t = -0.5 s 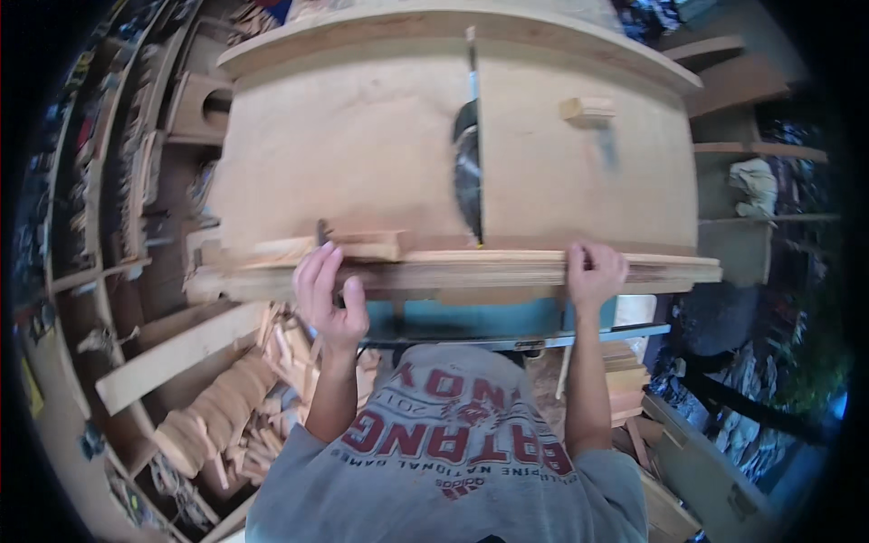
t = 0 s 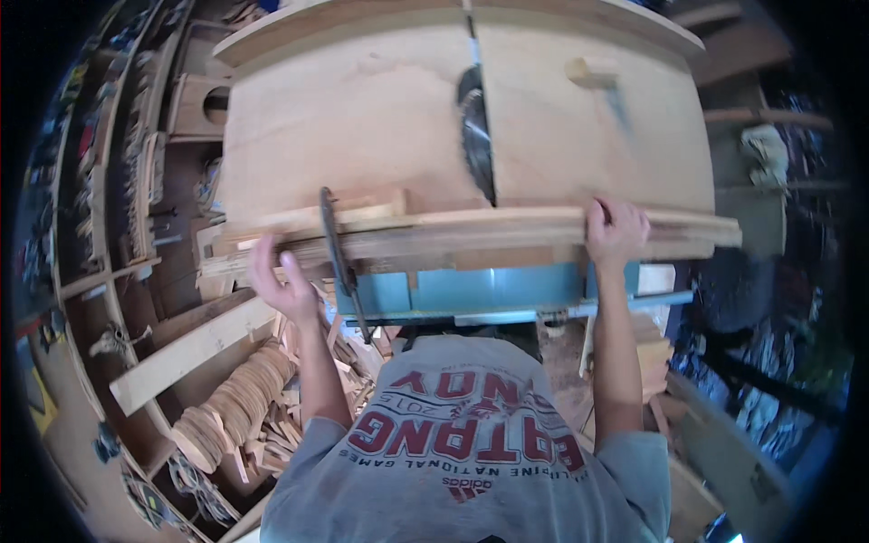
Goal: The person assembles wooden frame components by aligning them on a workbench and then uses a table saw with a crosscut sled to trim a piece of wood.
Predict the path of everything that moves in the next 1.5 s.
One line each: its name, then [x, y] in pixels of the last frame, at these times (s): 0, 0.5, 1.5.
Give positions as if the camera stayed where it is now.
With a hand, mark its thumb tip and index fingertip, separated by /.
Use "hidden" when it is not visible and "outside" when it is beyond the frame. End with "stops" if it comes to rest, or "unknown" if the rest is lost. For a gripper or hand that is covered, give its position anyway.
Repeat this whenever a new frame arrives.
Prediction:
plywood crosscut sled: [468, 133] [500, 111] [483, 116]
left hand: [286, 254]/[269, 238] [349, 234]/[341, 212] [434, 340]/[432, 337]
right hand: [598, 204]/[599, 199] [578, 208]/[586, 201] [565, 338]/[562, 334]

